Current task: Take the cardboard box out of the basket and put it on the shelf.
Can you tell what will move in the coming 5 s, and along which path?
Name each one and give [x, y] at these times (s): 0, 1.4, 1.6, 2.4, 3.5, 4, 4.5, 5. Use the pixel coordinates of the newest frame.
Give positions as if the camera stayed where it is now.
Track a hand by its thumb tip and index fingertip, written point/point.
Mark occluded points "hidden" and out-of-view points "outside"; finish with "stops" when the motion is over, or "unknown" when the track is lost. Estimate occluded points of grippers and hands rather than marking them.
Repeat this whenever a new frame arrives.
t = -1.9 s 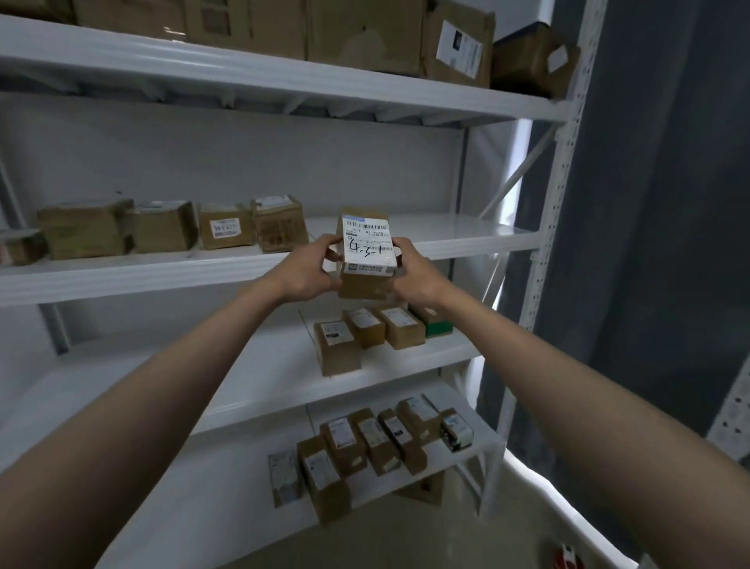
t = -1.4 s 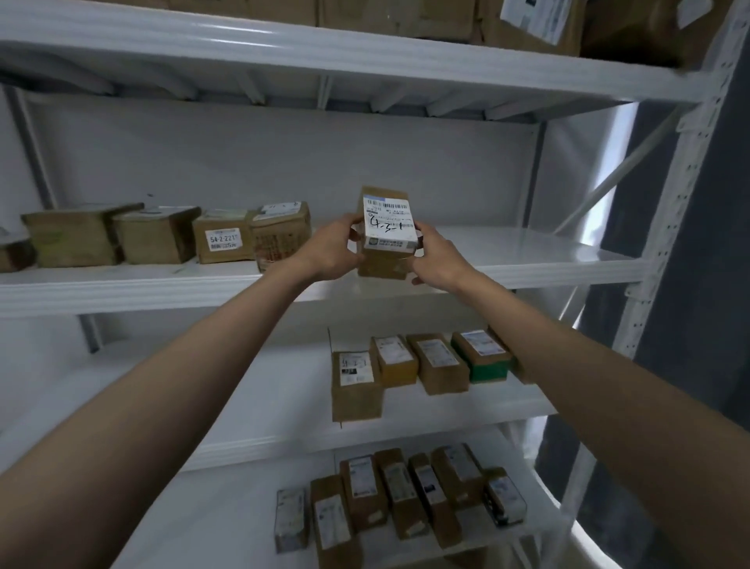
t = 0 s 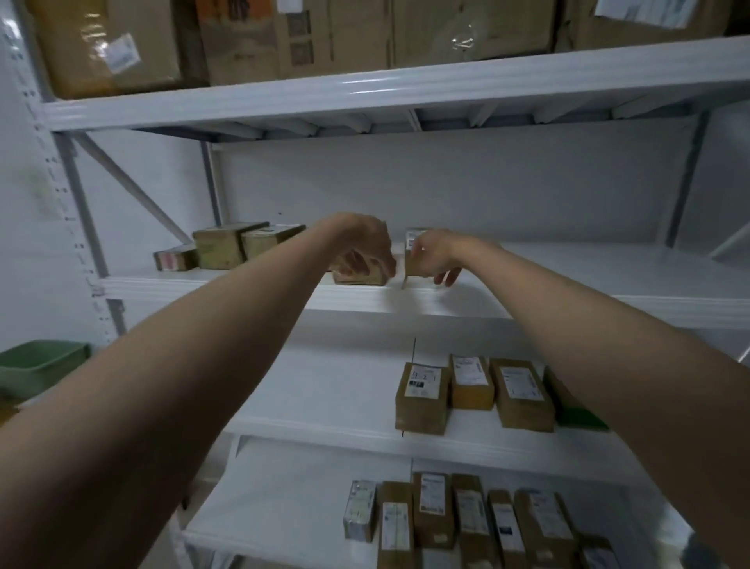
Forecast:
right hand: [419, 270]/[419, 269] outside unknown

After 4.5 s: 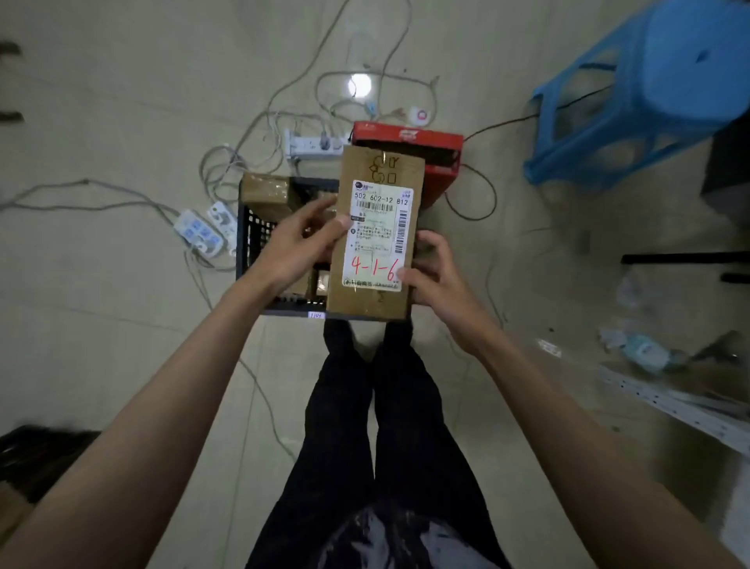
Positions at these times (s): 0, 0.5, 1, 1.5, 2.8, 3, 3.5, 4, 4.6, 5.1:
long cardboard box marked 4-1-6 in red: [376, 233] [596, 268] outside outside outside outside outside outside stops
left hand: [348, 216]/[342, 198] [548, 278]/[596, 201] outside outside outside outside outside outside outside [391, 516]/[408, 461]
right hand: [396, 270]/[410, 237] [637, 353]/[645, 324] outside outside outside outside outside outside outside outside/[527, 561]

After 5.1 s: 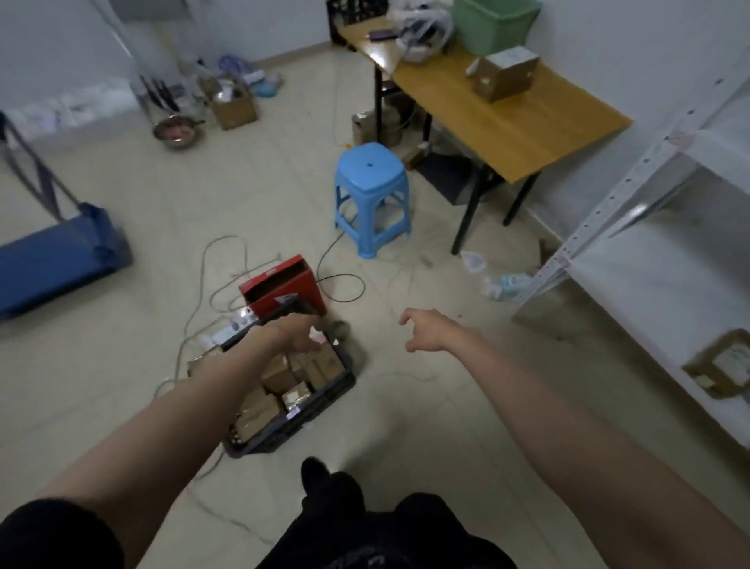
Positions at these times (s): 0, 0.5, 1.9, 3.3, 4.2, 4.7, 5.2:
cardboard box with green YB lettering: [257, 417] [257, 417] [243, 418] [241, 302] [221, 253] [365, 274] outside
left hand: [321, 347]/[318, 331] [205, 395]/[204, 386] [250, 435]/[244, 432] [241, 330]/[221, 334] [222, 310]/[218, 263] [326, 311]/[348, 241] [597, 352]/[650, 282]
right hand: [403, 351]/[400, 325] [290, 364]/[292, 351] [269, 423]/[255, 399] [257, 317]/[272, 313] [260, 266]/[276, 248] [364, 338]/[437, 274] [687, 422]/outside

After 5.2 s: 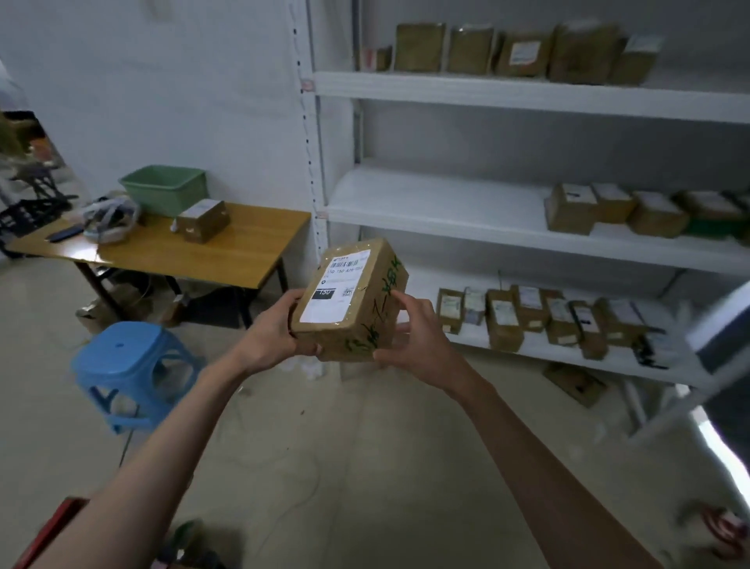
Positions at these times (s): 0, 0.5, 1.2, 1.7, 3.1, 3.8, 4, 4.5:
cardboard box with green YB lettering: [350, 300] [490, 238] [526, 186] stops
left hand: [319, 354]/[315, 297] [467, 266]/[469, 224] [510, 199]/[509, 167] [510, 194]/[507, 171] [407, 272]/[388, 253] outside outside outside
right hand: [370, 355]/[392, 289] [525, 278]/[523, 237] [555, 205]/[551, 184] [549, 191]/[542, 188] [452, 256]/[429, 240] [205, 473]/[166, 458] [156, 540]/[119, 532] [83, 537]/[77, 528]

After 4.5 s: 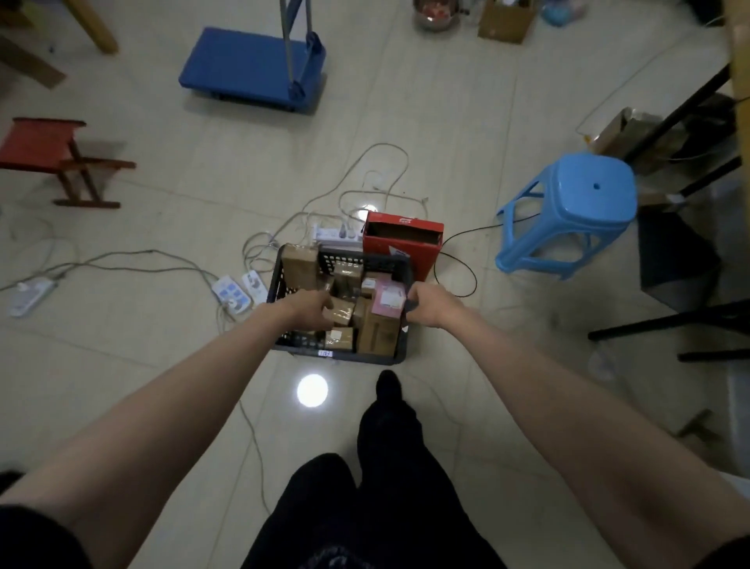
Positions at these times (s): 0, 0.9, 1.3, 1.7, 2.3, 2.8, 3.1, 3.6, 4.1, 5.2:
pink box with a white label: [389, 299] [389, 295] [387, 297] [374, 301] [431, 255] [495, 337] outside outside outside outside
left hand: [332, 326]/[330, 308] [381, 310]/[378, 300] [384, 297]/[378, 292] [359, 309]/[357, 308] [401, 250]/[409, 237] [449, 314]/[477, 302] [539, 525]/[590, 529] outside outside outside
right hand: [399, 316]/[407, 304] [395, 304]/[402, 300] [390, 306]/[398, 298] [390, 307]/[392, 308] [444, 277]/[449, 272] [477, 391]/[510, 376] outside outside outside outside

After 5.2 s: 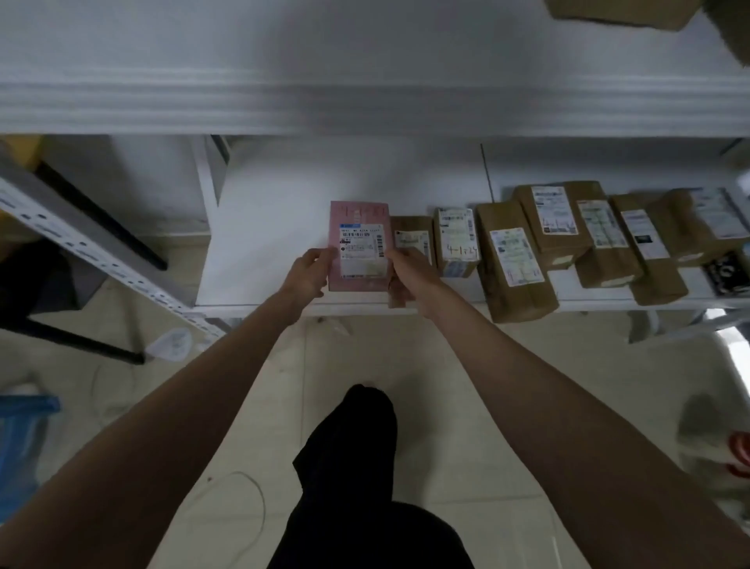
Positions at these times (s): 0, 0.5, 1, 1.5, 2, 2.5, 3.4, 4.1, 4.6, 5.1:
pink box with a white label: [360, 245] [361, 218] [366, 226] [366, 226] [366, 226] hidden hidden hidden hidden hidden
left hand: [333, 248]/[337, 259] [344, 219]/[346, 234] [320, 326]/[305, 301] outside unknown
right hand: [388, 251]/[383, 261] [377, 225]/[374, 235] [390, 321]/[389, 287] outside/[194, 552] unknown

